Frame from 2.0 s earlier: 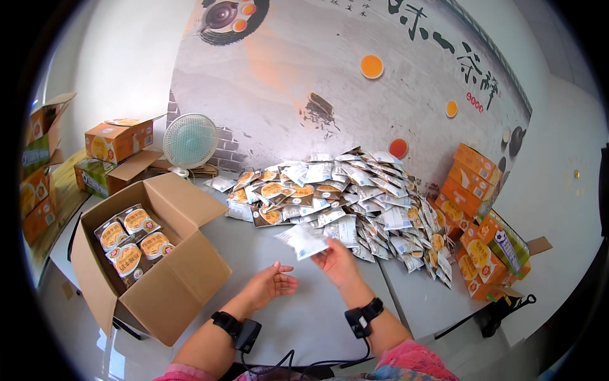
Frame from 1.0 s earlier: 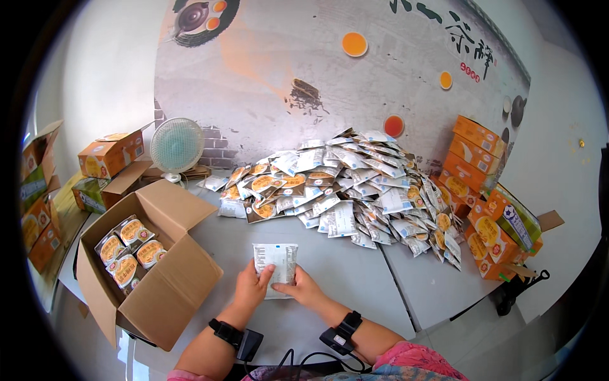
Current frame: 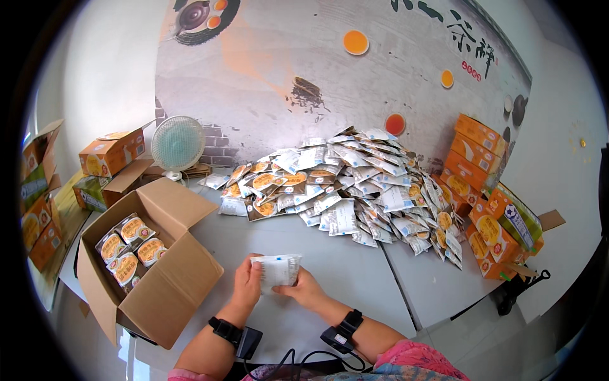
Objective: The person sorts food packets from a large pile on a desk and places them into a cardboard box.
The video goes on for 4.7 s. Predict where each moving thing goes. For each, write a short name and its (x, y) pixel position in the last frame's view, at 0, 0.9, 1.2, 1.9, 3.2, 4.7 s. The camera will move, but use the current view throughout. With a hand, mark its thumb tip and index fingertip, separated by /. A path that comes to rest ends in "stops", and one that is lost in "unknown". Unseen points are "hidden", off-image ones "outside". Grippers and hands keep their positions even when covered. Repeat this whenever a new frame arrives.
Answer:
brown and white walnut milk pouch: (276, 272) (279, 268) (274, 266) (204, 217) (137, 246) (147, 246)
left hand: (259, 261)/(264, 259) (278, 267)/(276, 257) (275, 264)/(270, 252) (197, 208)/(193, 200) (143, 266)/(145, 247) (278, 278)/(281, 276)
right hand: (276, 288)/(277, 271) (298, 264)/(297, 254) (282, 279)/(280, 270) (312, 250)/(295, 256) (298, 254)/(285, 261) (386, 205)/(382, 210)

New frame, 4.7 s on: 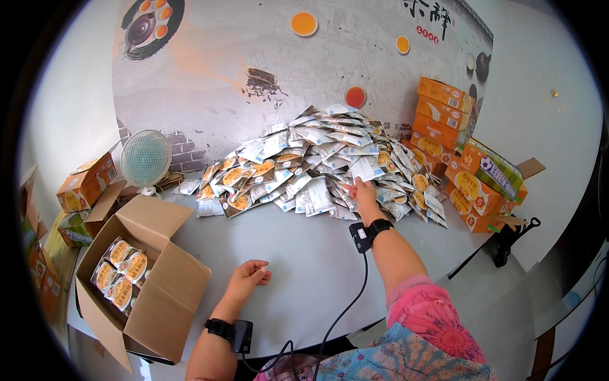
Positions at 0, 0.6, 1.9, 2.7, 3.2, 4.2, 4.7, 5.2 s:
brown and white walnut milk pouch: (366, 169) (289, 223) (267, 269) (158, 245) (97, 267) (102, 273) stops
left hand: (265, 269)/(268, 266) (250, 256)/(268, 262) (273, 279)/(274, 264) (160, 241)/(161, 229) (92, 266)/(96, 269) (92, 267)/(93, 265) (92, 260)/(103, 265) (93, 261)/(103, 266)
right hand: (357, 177)/(354, 183) (302, 225)/(298, 228) (286, 243)/(280, 254) (297, 234)/(288, 241) (291, 237)/(284, 243) (292, 239)/(285, 244) stops

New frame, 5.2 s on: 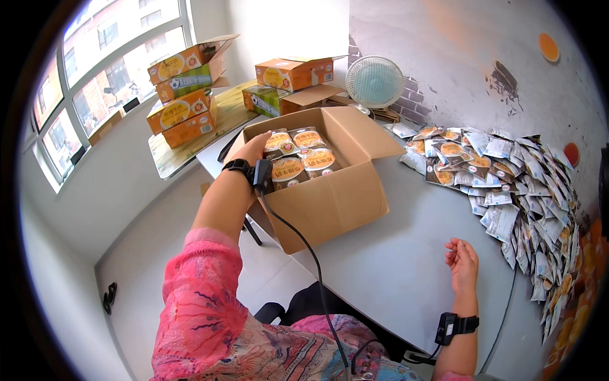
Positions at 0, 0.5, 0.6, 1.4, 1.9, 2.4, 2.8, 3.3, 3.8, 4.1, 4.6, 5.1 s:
brown and white walnut milk pouch: (501, 221) (501, 221) (501, 221) (499, 222) (490, 222) (425, 234) (428, 242) (424, 233) (420, 224) (376, 156) (302, 127) (303, 137)
left hand: (271, 129)/(279, 138) (268, 140)/(267, 134) (256, 124)/(257, 121) (415, 238)/(421, 237) (420, 231)/(430, 244) (417, 237)/(433, 258) (421, 237)/(426, 219) (412, 222)/(419, 214) (414, 221)/(417, 208) (367, 147)/(367, 139) (296, 123)/(295, 123) (293, 131)/(287, 124)
right hand: (462, 242)/(454, 241) (457, 241)/(449, 241) (459, 238)/(452, 237) (498, 231)/(492, 233) (499, 234)/(496, 231) (453, 247)/(455, 247) (455, 242)/(441, 239) (427, 253)/(429, 238) (449, 243)/(441, 233) (455, 240)/(445, 237) (446, 242)/(437, 240) (445, 243)/(436, 241)

